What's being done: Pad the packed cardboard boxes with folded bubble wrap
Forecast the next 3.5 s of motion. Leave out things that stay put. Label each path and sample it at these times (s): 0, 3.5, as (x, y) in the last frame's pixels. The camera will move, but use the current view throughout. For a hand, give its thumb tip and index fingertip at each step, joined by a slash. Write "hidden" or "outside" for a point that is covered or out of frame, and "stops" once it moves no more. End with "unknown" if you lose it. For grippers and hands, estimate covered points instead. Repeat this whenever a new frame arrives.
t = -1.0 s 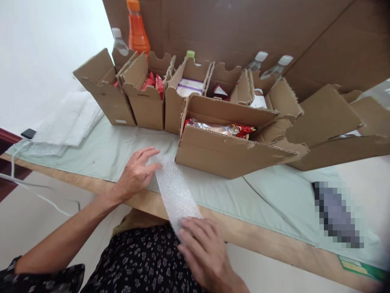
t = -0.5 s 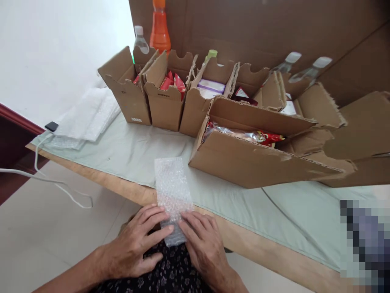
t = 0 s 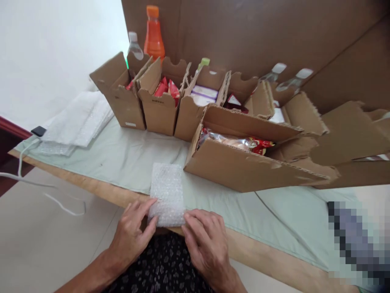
bubble wrap sheet: (168, 195) (267, 169)
left hand: (153, 212)/(158, 199) (182, 185)/(179, 165)
right hand: (187, 222)/(180, 214) (383, 176)/(370, 174)

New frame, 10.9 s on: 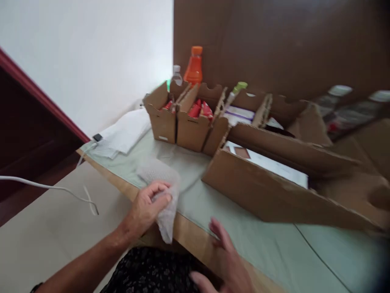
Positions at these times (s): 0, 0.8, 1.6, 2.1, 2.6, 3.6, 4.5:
bubble wrap sheet: (162, 191) (241, 243) (244, 256) (214, 249) (184, 186) (178, 190) (179, 190)
left hand: (168, 193)/(168, 199) (212, 252)/(224, 253) (196, 222)/(195, 210) (181, 193)/(185, 185) (163, 152)/(173, 135) (165, 209)/(164, 190) (167, 202)/(172, 196)
right hand: (194, 263)/(216, 225) (284, 291)/(277, 274) outside outside/(239, 271) (197, 243)/(210, 222) (188, 239)/(179, 223) (187, 218)/(180, 210)

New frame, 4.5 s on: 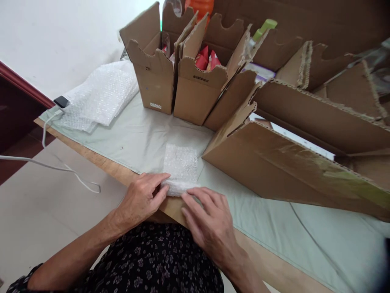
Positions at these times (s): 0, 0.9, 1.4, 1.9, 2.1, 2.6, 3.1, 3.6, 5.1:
cardboard box with white carton: (299, 155) (299, 155) (299, 155) (299, 155) (299, 155) (299, 155) (318, 200) (299, 207) (389, 184)
bubble wrap sheet: (180, 171) (186, 181) (226, 241) outside (380, 191) (373, 186) outside (381, 259) hidden
left hand: (166, 184)/(171, 177) (167, 197)/(173, 187) (214, 241)/(230, 243) (208, 211)/(224, 206) (209, 212)/(228, 210) (200, 196)/(209, 179) (234, 212)/(228, 176) (220, 209)/(214, 175) (341, 179)/(321, 156)
right hand: (190, 201)/(182, 192) (195, 190)/(189, 183) (222, 253)/(219, 213) outside (386, 174)/(381, 180) outside (355, 265)/(345, 264) (334, 277)/(369, 257) (349, 242)/outside

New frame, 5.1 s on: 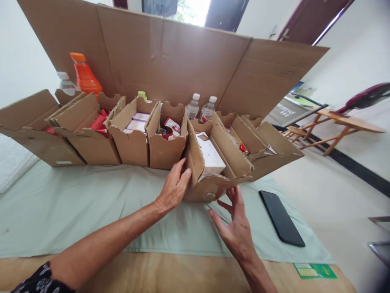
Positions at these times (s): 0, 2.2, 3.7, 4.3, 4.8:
cardboard box with white carton: (212, 163) (205, 123) stops
cardboard box with dark red pouch: (168, 137) (203, 205) (210, 166) stops
left hand: (189, 170)/(186, 159) (148, 239)/(141, 202) (111, 223)/(120, 205) (9, 208)/(17, 193) outside
right hand: (215, 208)/(240, 185) (219, 242)/(220, 234) (133, 229)/(125, 206) (123, 132)/(124, 132) (95, 163)/(102, 148)

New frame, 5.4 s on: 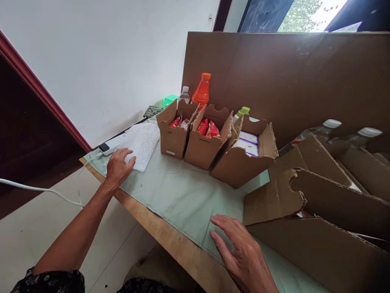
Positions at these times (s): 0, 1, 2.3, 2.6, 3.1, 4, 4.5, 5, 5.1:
bubble wrap sheet: (140, 145) (181, 191) outside outside outside outside outside (251, 284) (246, 279)
left hand: (132, 156)/(133, 152) (179, 233)/(181, 227) (243, 280)/(227, 291) outside outside (227, 275)/(228, 241) (230, 270)/(228, 274) (226, 240)/(236, 225) outside/(247, 270)
right hand: (214, 230)/(209, 221) (186, 205)/(183, 199) outside (309, 284)/(293, 263) outside outside outside outside outside

